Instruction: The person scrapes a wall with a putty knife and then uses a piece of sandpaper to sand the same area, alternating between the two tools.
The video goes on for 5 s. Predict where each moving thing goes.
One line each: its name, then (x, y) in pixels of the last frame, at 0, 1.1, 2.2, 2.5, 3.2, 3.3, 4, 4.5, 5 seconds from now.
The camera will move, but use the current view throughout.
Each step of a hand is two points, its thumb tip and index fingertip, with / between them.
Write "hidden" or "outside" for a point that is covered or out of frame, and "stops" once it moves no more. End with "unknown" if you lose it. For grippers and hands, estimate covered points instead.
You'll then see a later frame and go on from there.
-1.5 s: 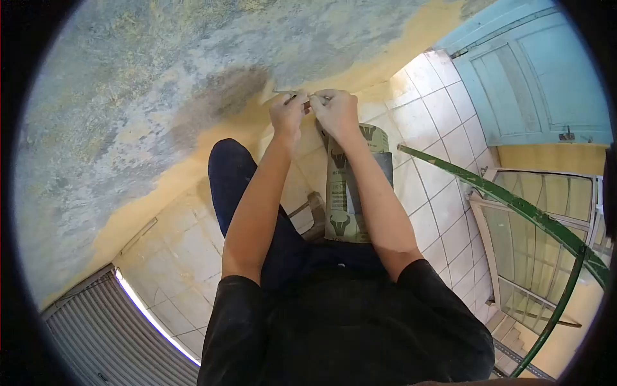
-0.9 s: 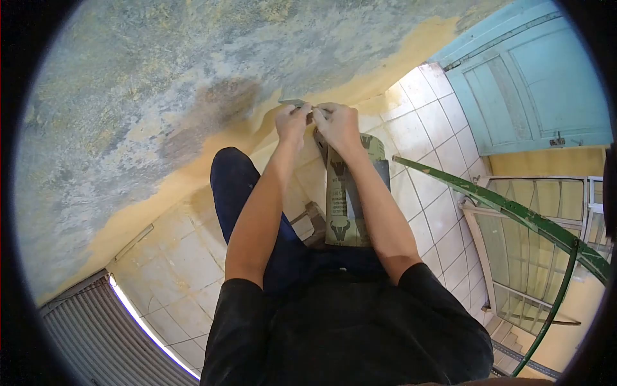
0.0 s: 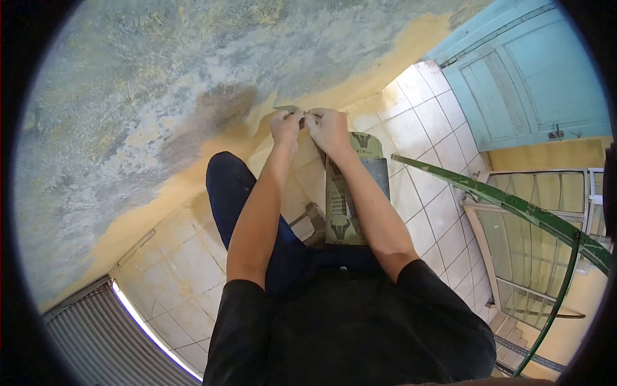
metal putty knife: (298, 110) (305, 98) (301, 102) (304, 99) (301, 100) (303, 97) (300, 102) (300, 103) (303, 99)
left hand: (299, 108)/(299, 112) (309, 97)/(310, 106) (308, 101)/(310, 107) (310, 97)/(308, 108) (305, 96)/(306, 106) (306, 97)/(307, 108) (303, 100)/(306, 106) (302, 101)/(304, 109) (307, 99)/(306, 109)
right hand: (306, 115)/(310, 112) (320, 106)/(321, 105) (317, 109)/(318, 106) (323, 106)/(326, 105) (319, 106)/(322, 103) (313, 104)/(316, 100) (314, 107)/(318, 104) (309, 109)/(312, 106) (319, 105)/(319, 105)

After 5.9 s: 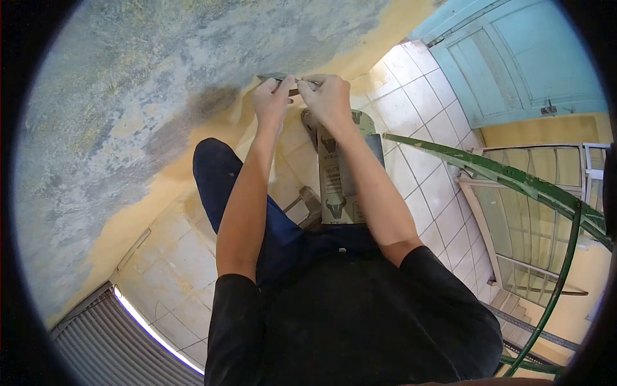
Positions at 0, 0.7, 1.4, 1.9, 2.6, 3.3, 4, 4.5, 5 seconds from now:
left hand: (290, 78)/(290, 85) (285, 79)/(286, 88) (286, 79)/(287, 88) (284, 77)/(286, 87) (286, 80)/(286, 89) (289, 84)/(290, 92) (286, 85)/(287, 95) stops
right hand: (303, 83)/(307, 80) (298, 90)/(302, 85) (296, 89)/(301, 86) (298, 88)/(302, 87) (296, 90)/(300, 86) (298, 95)/(299, 94) (294, 94)/(297, 91) (296, 97)/(298, 95) (297, 97)/(296, 97)

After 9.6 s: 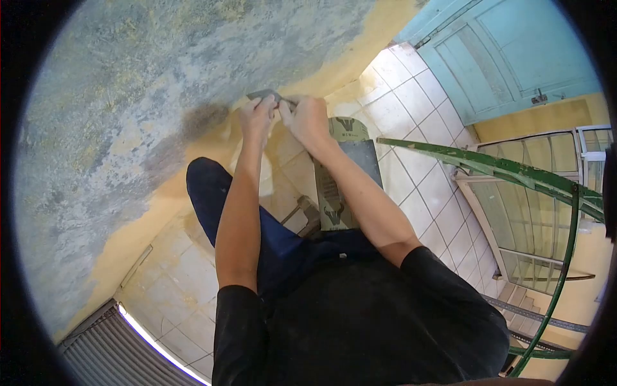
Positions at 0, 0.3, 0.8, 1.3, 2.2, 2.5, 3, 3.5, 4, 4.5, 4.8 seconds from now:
left hand: (272, 94)/(274, 105) (269, 99)/(273, 108) (273, 101)/(276, 108) (273, 103)/(276, 110) (274, 103)/(276, 109) (273, 102)/(275, 110) (270, 104)/(273, 112) (269, 103)/(273, 109) (266, 102)/(269, 106) (267, 103)/(270, 108) (268, 107)/(270, 113)

